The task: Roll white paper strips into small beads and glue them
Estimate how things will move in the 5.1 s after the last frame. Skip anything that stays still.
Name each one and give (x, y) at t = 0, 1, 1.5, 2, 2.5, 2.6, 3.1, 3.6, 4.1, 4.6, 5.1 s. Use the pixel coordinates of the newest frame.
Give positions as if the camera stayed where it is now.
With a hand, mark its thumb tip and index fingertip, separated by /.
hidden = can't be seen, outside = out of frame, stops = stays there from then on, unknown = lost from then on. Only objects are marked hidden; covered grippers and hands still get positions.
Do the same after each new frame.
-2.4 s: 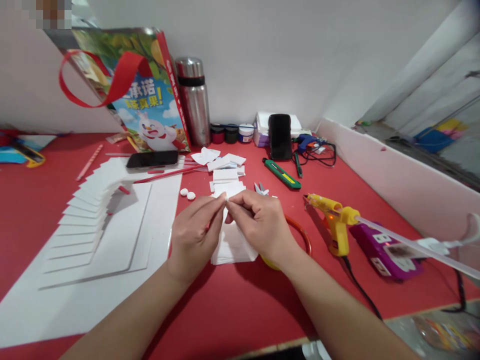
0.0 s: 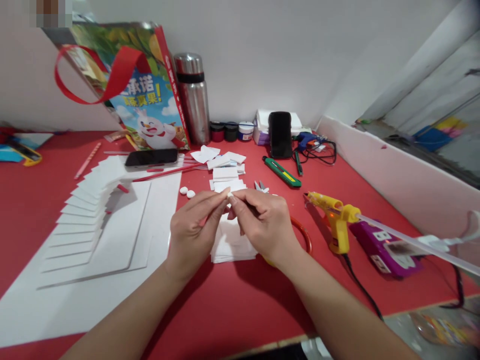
white paper strip bead: (229, 197) (243, 217) (229, 197) (226, 196) (228, 196) (228, 198) (238, 210) (225, 194) (228, 194) (226, 197) (227, 198)
right hand: (210, 198)/(206, 211) (207, 199)/(207, 208) (205, 197)/(200, 197) (209, 201)/(206, 216) (211, 199)/(204, 207) (210, 200)/(202, 206) (212, 186)/(201, 200) (208, 197)/(205, 209) (211, 197)/(206, 210) (206, 196)/(208, 214) (206, 197)/(209, 212)

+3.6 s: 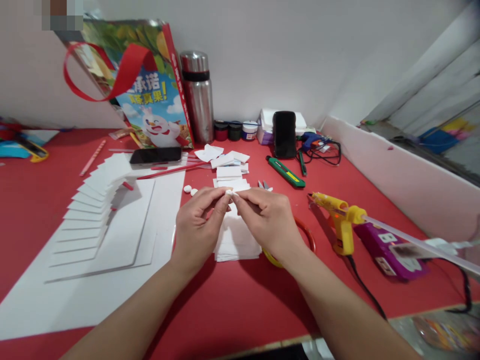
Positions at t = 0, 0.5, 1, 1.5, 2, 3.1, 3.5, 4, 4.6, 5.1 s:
white paper strip bead: (229, 193) (233, 193) (231, 195) (232, 197) (229, 193) (237, 201) (229, 194) (231, 194) stops
right hand: (213, 195)/(209, 207) (216, 196)/(210, 208) (211, 195)/(212, 213) (211, 196)/(214, 211) (213, 200)/(209, 208) (215, 190)/(211, 203) (209, 198)/(204, 203) (215, 198)/(214, 211) (215, 199)/(213, 214) (210, 194)/(198, 190)

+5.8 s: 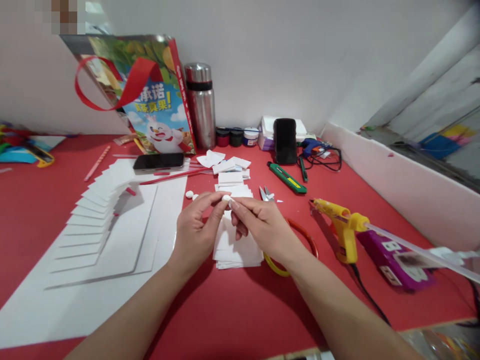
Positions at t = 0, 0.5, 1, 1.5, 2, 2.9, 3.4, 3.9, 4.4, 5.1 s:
white paper strip bead: (227, 199) (231, 199) (232, 204) (239, 208) (229, 202) (233, 205) (232, 200) (234, 205) (239, 204) (233, 202)
left hand: (205, 202)/(210, 196) (208, 207)/(216, 191) (209, 206)/(220, 198) (206, 204)/(217, 196) (208, 205)/(216, 196) (211, 207)/(221, 199) (210, 204)/(217, 195) stops
right hand: (209, 201)/(212, 222) (216, 205)/(209, 217) (213, 205)/(209, 217) (218, 194)/(215, 211) (211, 201)/(216, 221) (217, 207)/(214, 220) (217, 205)/(213, 214) (217, 206)/(214, 219) (230, 183)/(214, 196) (214, 205)/(205, 201)

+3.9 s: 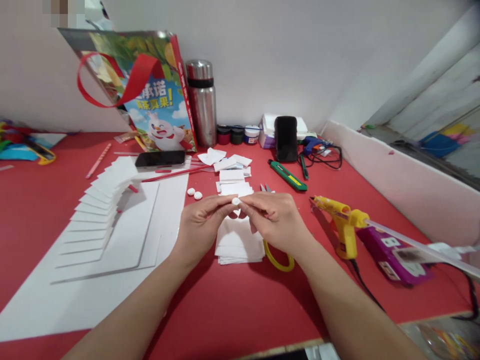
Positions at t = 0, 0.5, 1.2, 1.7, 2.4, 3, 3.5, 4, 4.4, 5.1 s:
right hand: (219, 203)/(216, 215) (232, 180)/(216, 193) (216, 202)/(207, 198) (221, 188)/(209, 201) (215, 200)/(214, 212) (218, 205)/(220, 222) (220, 206)/(218, 218) (218, 195)/(214, 205) (212, 200)/(212, 213) (219, 204)/(215, 212)

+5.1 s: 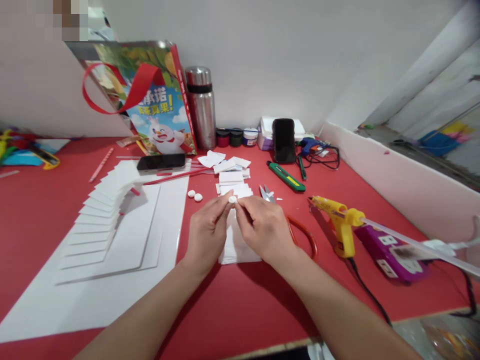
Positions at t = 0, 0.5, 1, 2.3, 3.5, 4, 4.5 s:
left hand: (211, 205)/(220, 192) (208, 202)/(215, 200) (210, 205)/(215, 198) (215, 208)/(219, 193) (210, 205)/(218, 198) (210, 201)/(213, 198) (206, 203)/(212, 200)
right hand: (218, 204)/(215, 212) (217, 202)/(212, 210) (212, 198)/(205, 208) (212, 199)/(208, 203) (219, 208)/(219, 221) (221, 196)/(221, 203) (222, 186)/(217, 199)

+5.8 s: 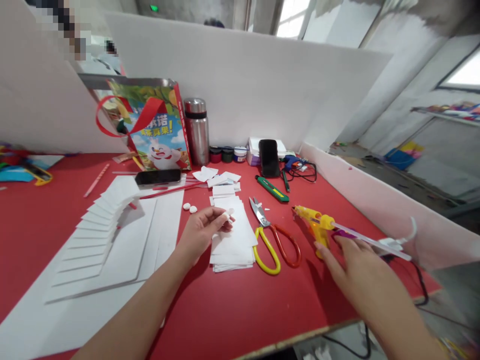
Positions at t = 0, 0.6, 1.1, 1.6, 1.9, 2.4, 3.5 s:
white paper strip bead: (228, 215) (217, 204) stops
yellow hot glue gun: (318, 224) (304, 198) (251, 211) stops
left hand: (208, 214)/(209, 217) (197, 206)/(197, 206) (194, 203)/(193, 203) (198, 207)/(196, 207) (198, 206)/(196, 207) stops
right hand: (300, 242)/(305, 240) (268, 209)/(276, 234) (227, 220)/(227, 233) (223, 222)/(226, 236) (223, 222)/(230, 236) (223, 222)/(232, 240) (223, 222)/(233, 240)

